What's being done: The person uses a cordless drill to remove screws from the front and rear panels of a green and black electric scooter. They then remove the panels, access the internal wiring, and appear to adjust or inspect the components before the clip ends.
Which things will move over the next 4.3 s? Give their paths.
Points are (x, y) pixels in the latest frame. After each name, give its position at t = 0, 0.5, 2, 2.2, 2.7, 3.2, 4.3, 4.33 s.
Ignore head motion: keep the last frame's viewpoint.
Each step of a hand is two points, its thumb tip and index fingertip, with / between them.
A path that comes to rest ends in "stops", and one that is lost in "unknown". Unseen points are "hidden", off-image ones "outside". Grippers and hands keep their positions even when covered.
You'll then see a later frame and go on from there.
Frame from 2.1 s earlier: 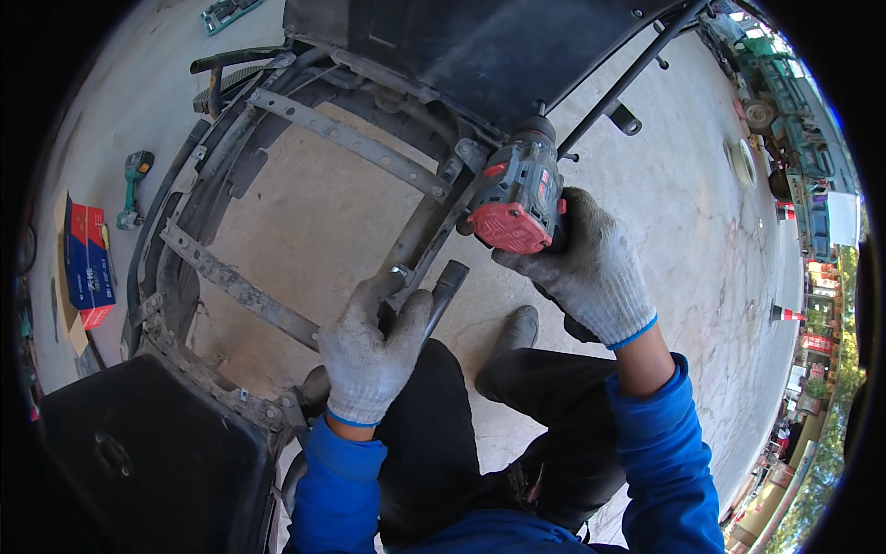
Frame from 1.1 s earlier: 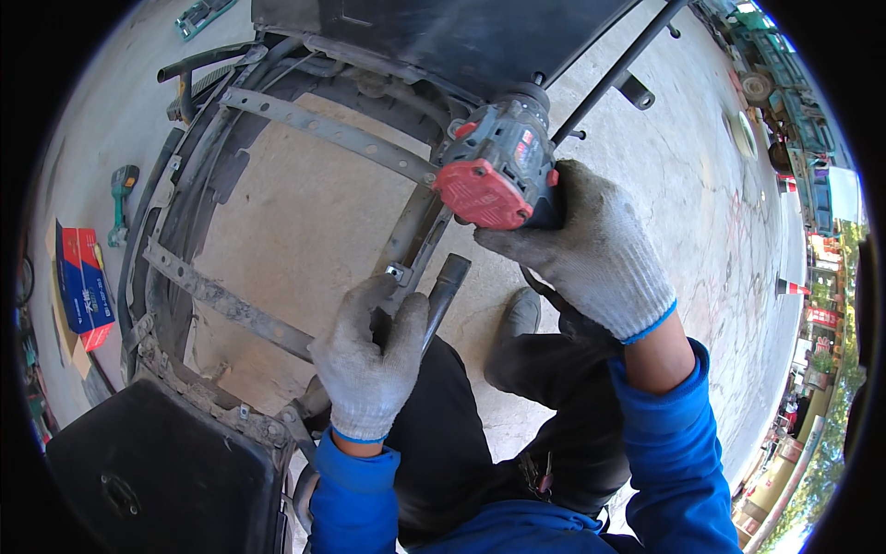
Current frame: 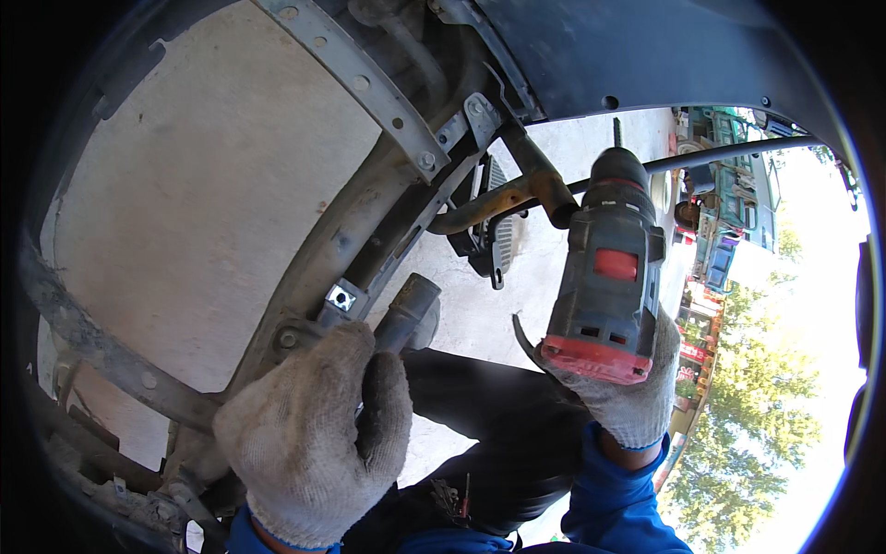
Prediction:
grey and red cordless drill: (609, 277) (608, 248) (499, 167) (502, 196) (493, 214) (506, 197) (496, 223) (494, 223)
left hand: (381, 360)/(357, 328) (384, 361)/(364, 334) (284, 319)/(260, 291) (319, 329)/(309, 309) (323, 338)/(312, 315) (323, 338)/(316, 317) (334, 343)/(323, 321) (333, 343)/(323, 321)
right hand: (549, 359)/(597, 273) (542, 329)/(590, 238) (471, 268)/(519, 223) (470, 287)/(525, 250) (462, 321)/(523, 252) (478, 288)/(541, 250) (470, 328)/(538, 267) (471, 326)/(540, 265)

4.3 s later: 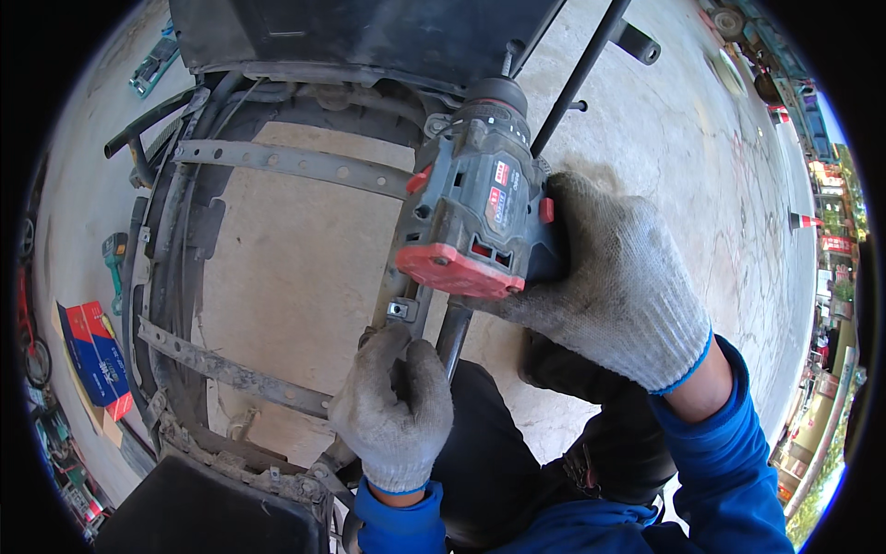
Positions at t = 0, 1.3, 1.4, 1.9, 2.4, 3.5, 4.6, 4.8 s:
grey and red cordless drill: (483, 211) (493, 185) (492, 185) (495, 193) (493, 210) (499, 228) (484, 301) (506, 308)
left hand: (408, 343)/(396, 330) (409, 343)/(395, 327) (409, 344)/(395, 328) (407, 343)/(397, 327) (408, 343)/(394, 328) (429, 66)/(473, 96) (414, 100)/(444, 135) (403, 110)/(429, 138)
right hand: (498, 299)/(550, 223) (502, 268)/(549, 199) (501, 268)/(549, 202) (511, 279)/(549, 200) (511, 294)/(559, 220) (529, 323)/(577, 241) (525, 395)/(548, 288) (539, 404)/(556, 292)

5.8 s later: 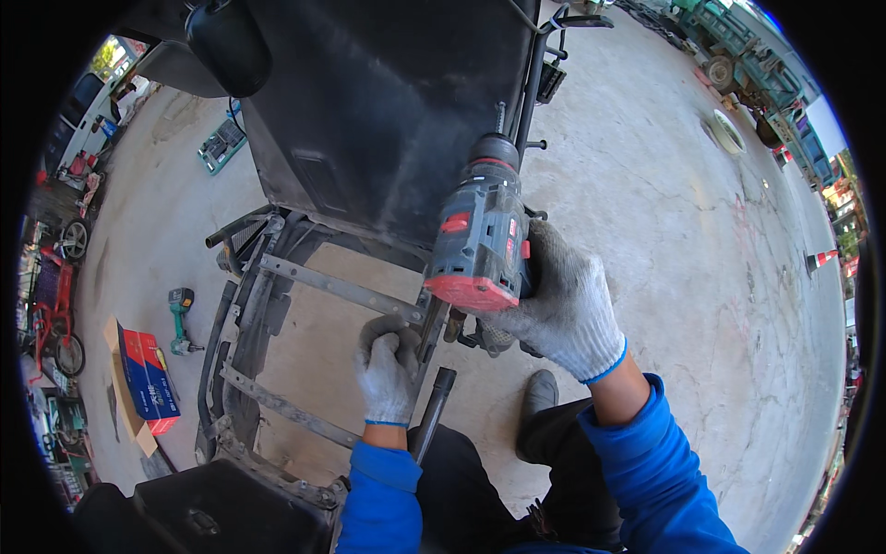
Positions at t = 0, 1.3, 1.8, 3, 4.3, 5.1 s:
grey and red cordless drill: (485, 242) (473, 242) (473, 258) (570, 271) (155, 15) hidden
left hand: (391, 337)/(395, 321) (430, 189)/(459, 201) (464, 117)/(491, 137) (397, 350)/(408, 337) (404, 335)/(414, 329) outside
right hand: (478, 303)/(509, 240) (459, 308)/(495, 250) (460, 333)/(496, 272) (498, 363)/(528, 234) unknown

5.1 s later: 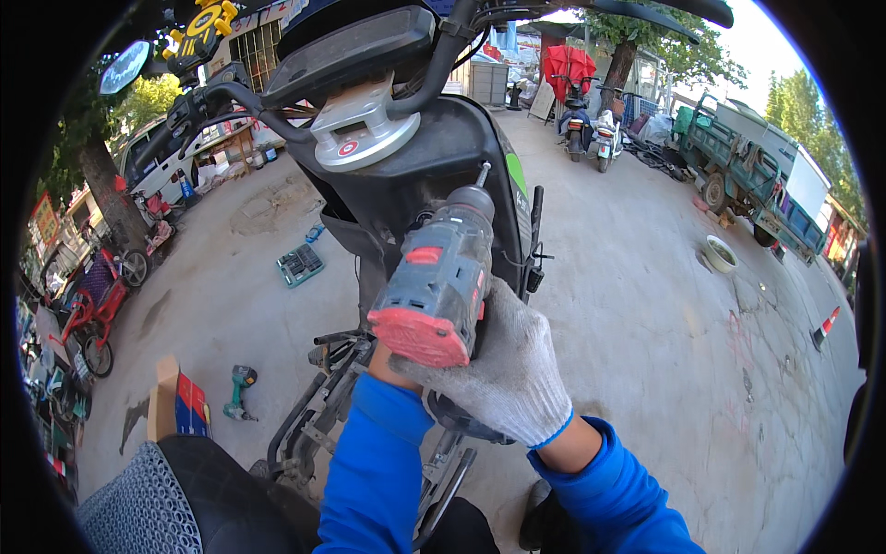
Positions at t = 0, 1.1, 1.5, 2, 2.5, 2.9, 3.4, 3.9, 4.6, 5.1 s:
grey and red cordless drill: (440, 288) (494, 435) (644, 422) (624, 474) (631, 483) (646, 463) (657, 462) stops
left hand: (431, 249)/(462, 250) (453, 304)/(473, 314) (486, 374)/(499, 357) (506, 478)/(514, 478) (522, 483)/(527, 493) (501, 380)/(495, 397) (468, 288)/(477, 309) (423, 334)/(441, 351) (398, 410)/(422, 414) (449, 432)/(464, 437)
right hand: (394, 364)/(442, 283) (506, 474)/(502, 421) (629, 447)/(637, 426) (611, 485)/(618, 487) (621, 499)/(630, 491) (632, 493)/(637, 491) (700, 522)/(708, 524) (728, 440)/(725, 448) (701, 351)/(699, 361) (692, 319)/(696, 324)

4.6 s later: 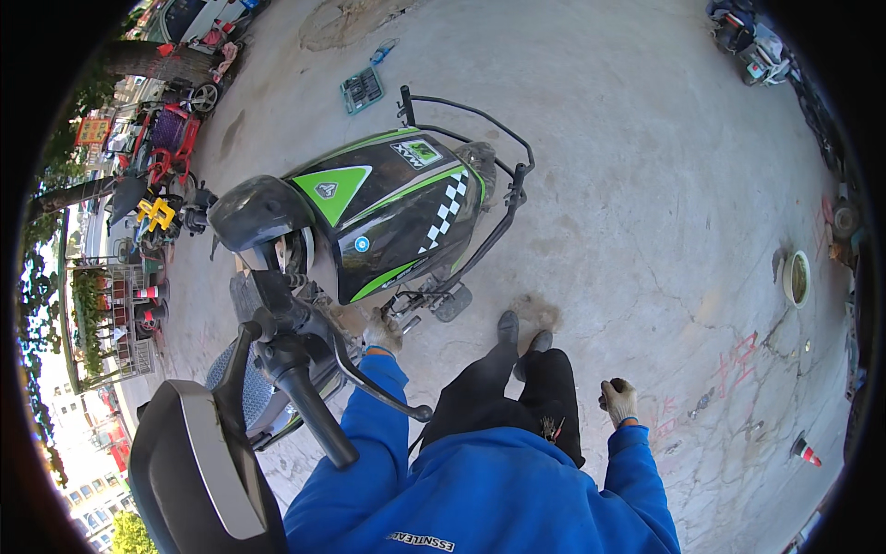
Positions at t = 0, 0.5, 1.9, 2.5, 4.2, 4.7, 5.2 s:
left hand: (373, 306)/(381, 315) (391, 329)/(396, 335) (379, 323)/(386, 313) (461, 253)/(455, 248) (441, 49)/(429, 64) (446, 5)/(417, 17) outside
right hand: (603, 384)/(605, 384) (627, 357)/(629, 362) (621, 100)/(627, 99) (464, 95)/(467, 95) (474, 124)/(458, 135) (448, 87)/(423, 86) (404, 10)/(397, 21)

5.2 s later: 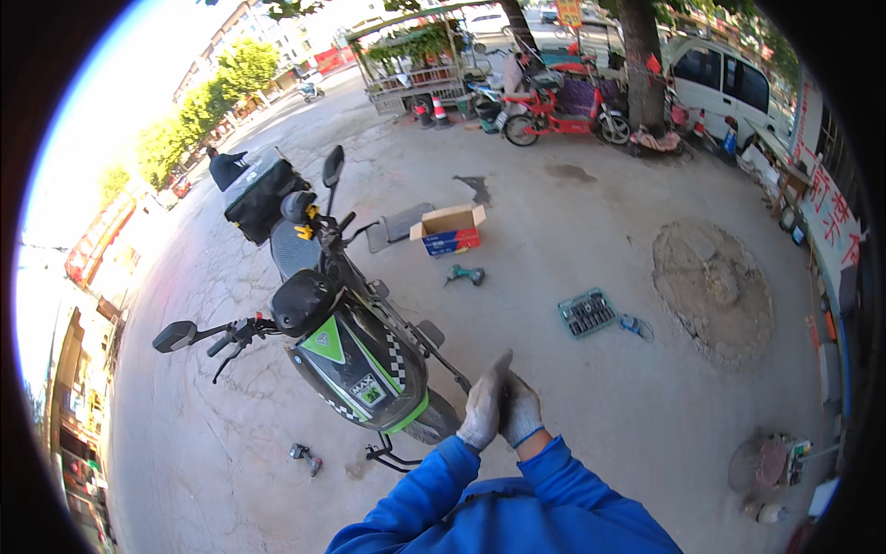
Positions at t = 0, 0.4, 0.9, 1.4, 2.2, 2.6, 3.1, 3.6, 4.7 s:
bunch of small metal screws: hidden (540, 365) (564, 327) hidden hidden hidden hidden hidden hidden
left hand: (489, 371)/(506, 355) (472, 335)/(514, 320) (463, 289)/(494, 284) (427, 364)/(442, 374) (454, 320)/(458, 335) (432, 267)/(438, 279) (466, 327)/(477, 334) (452, 293)/(462, 299) (287, 260)/(284, 273)
right hand: (501, 380)/(491, 373) (541, 355)/(528, 347) (573, 313)/(559, 317) (593, 319)/(592, 335) (581, 281)/(575, 278) (546, 237)/(544, 240) (521, 213)/(527, 217) (489, 202)/(491, 205) (432, 202)/(432, 206)

